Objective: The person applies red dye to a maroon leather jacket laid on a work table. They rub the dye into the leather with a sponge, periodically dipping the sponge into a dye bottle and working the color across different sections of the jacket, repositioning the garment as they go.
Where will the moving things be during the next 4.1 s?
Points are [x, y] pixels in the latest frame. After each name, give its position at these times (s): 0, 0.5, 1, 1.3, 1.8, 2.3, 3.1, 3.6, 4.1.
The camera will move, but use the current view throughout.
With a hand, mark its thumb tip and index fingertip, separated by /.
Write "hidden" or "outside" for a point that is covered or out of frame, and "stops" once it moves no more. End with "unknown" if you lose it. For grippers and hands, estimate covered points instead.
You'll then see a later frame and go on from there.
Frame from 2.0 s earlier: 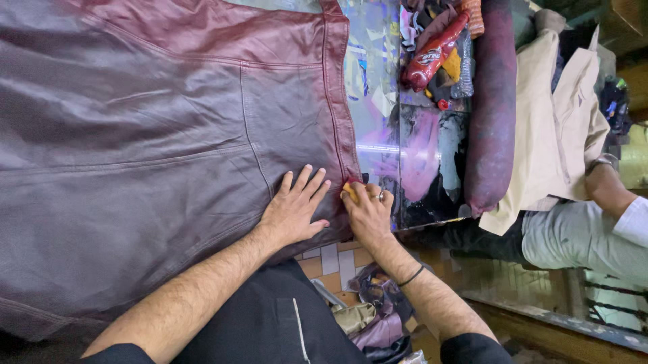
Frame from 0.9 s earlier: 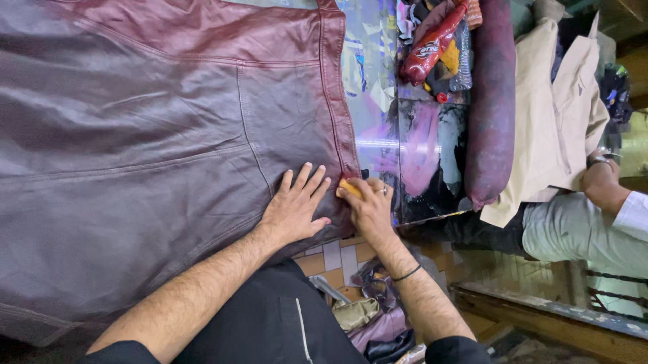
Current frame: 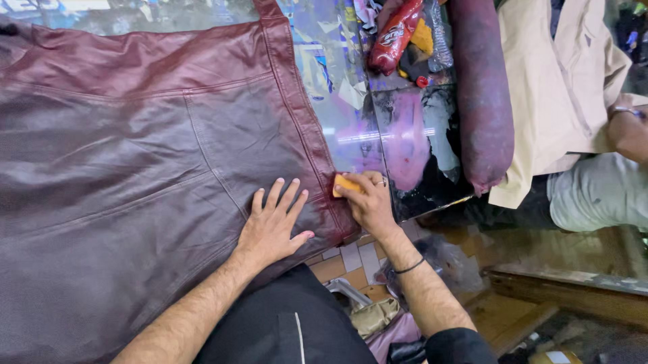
yellow dye-stained sponge: [346, 185] [340, 195] [296, 152] [305, 126] [358, 188] [358, 186] [348, 184] [344, 181] [346, 179]
red plastic dye bottle: [395, 35] [395, 35] [395, 35] [395, 35] [395, 35] [382, 45] [384, 54] [341, 69] [338, 72]
left hand: [313, 235]/[305, 189] [305, 237]/[296, 196] [302, 229]/[293, 198] [298, 230]/[290, 199] [389, 87]/[390, 46] [397, 45]/[393, 0] [402, 58]/[396, 9] [357, 76]/[348, 45] [355, 76]/[341, 46]
right hand: [349, 198]/[334, 188] [350, 205]/[333, 199] [311, 162]/[293, 158] [306, 139]/[301, 129] [366, 184]/[368, 168] [360, 181]/[364, 164] [352, 181]/[354, 164] stops

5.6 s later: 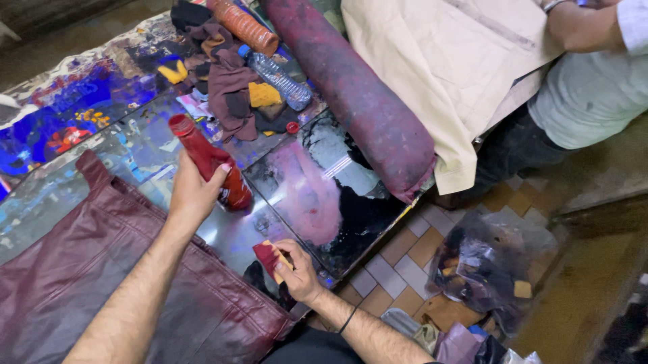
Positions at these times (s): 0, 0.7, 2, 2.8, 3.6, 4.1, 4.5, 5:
red plastic dye bottle: [214, 166] [212, 165] [237, 181] [231, 185] [229, 185] stops
left hand: [228, 159]/[202, 141] [229, 164]/[198, 154] [252, 180]/[237, 152] [253, 186]/[249, 160] [252, 187]/[251, 164] [251, 188]/[250, 163] [249, 188]/[248, 166] [245, 188]/[243, 164]
right hand: [274, 262]/[272, 242] [265, 258]/[265, 238] [276, 264]/[274, 244] [266, 263]/[267, 243] [265, 263]/[266, 244] stops

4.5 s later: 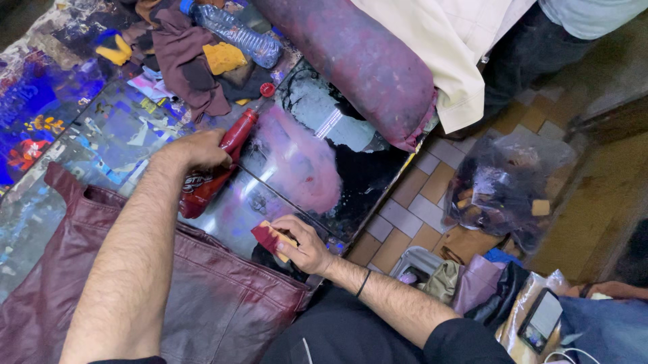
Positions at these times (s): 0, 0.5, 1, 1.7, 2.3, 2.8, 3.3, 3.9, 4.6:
yellow dye-stained sponge: [270, 240] [266, 240] [265, 242] [264, 242] [265, 242] [277, 223] [279, 142] [315, 135] [327, 142]
red plastic dye bottle: [215, 168] [212, 167] [212, 165] [212, 164] [214, 164] [212, 168] [218, 177] [192, 62] [202, 72]
left hand: [238, 166]/[233, 141] [235, 167]/[228, 141] [234, 167]/[227, 142] [236, 168]/[230, 143] [236, 167]/[230, 142] [236, 167]/[236, 138] [241, 181]/[246, 146] [199, 30]/[150, 14] [223, 85]/[172, 59]
right hand: [270, 240]/[265, 221] [267, 241]/[262, 222] [269, 244]/[265, 224] [269, 245]/[265, 225] [269, 246]/[265, 226] [279, 220]/[276, 201] [278, 119]/[265, 122] [309, 138]/[305, 120] [327, 148]/[321, 140]

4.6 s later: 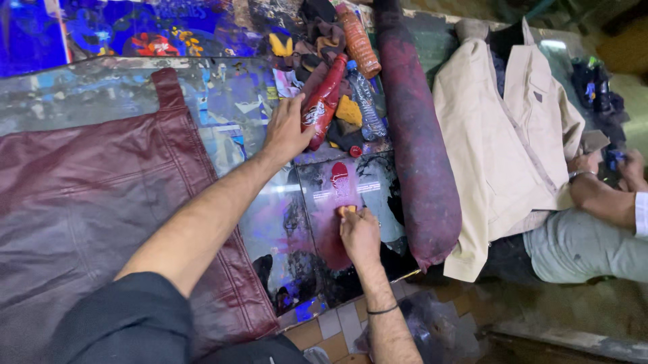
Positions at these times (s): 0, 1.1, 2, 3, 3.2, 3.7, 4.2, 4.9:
yellow dye-stained sponge: [347, 211] [315, 240] [223, 193] [219, 196] [223, 186] [223, 234] [196, 195] [214, 199]
left hand: [323, 123]/[307, 81] [108, 244]/[118, 226] [119, 250]/[105, 180] [118, 251]/[106, 181] [119, 250]/[107, 180] [120, 235]/[107, 176] [190, 154]/[207, 115] [129, 175]/[144, 136]
right hand: [345, 216]/[343, 207] [330, 245]/[325, 226] [219, 207]/[217, 193] [224, 212]/[212, 195] [229, 201]/[216, 185] [219, 248]/[219, 232] [199, 201]/[184, 186] [207, 214]/[197, 204]

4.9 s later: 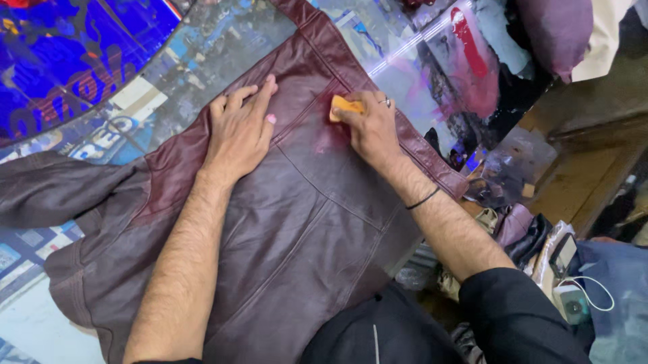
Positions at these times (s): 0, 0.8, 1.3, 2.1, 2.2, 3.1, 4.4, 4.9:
yellow dye-stained sponge: [344, 108] [325, 116] [311, 124] [316, 98] [307, 134] [302, 138] [325, 126] [286, 146]
left hand: [274, 116]/[271, 69] [286, 182]/[247, 120] [287, 184]/[248, 121] [303, 182]/[258, 148] [303, 182]/[258, 147] [305, 182]/[248, 136] [314, 184]/[258, 140] [316, 189]/[257, 140]
right hand: [343, 125]/[332, 120] [333, 130]/[321, 125] [324, 136]/[315, 133] [324, 109]/[310, 103] [323, 137]/[306, 139] [326, 123]/[303, 136] [335, 137]/[322, 135] [300, 148]/[283, 151]

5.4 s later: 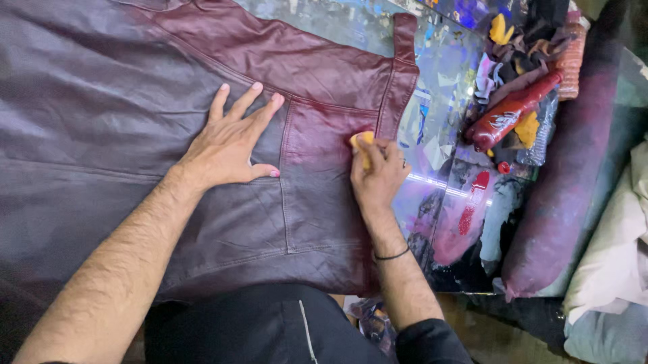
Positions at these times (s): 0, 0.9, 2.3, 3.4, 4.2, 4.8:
yellow dye-stained sponge: [363, 145] [335, 129] [356, 166] [395, 184] [365, 191] [360, 134]
left hand: [274, 178]/[279, 96] [275, 172]/[280, 88] [283, 168]/[288, 78] [275, 157]/[282, 104] [310, 260]/[312, 227] [309, 261]/[313, 229]
right hand: [354, 152]/[358, 141] [337, 143]/[341, 128] [373, 178]/[354, 171] [394, 197]/[392, 186] [376, 206]/[358, 192] [380, 146]/[361, 135]

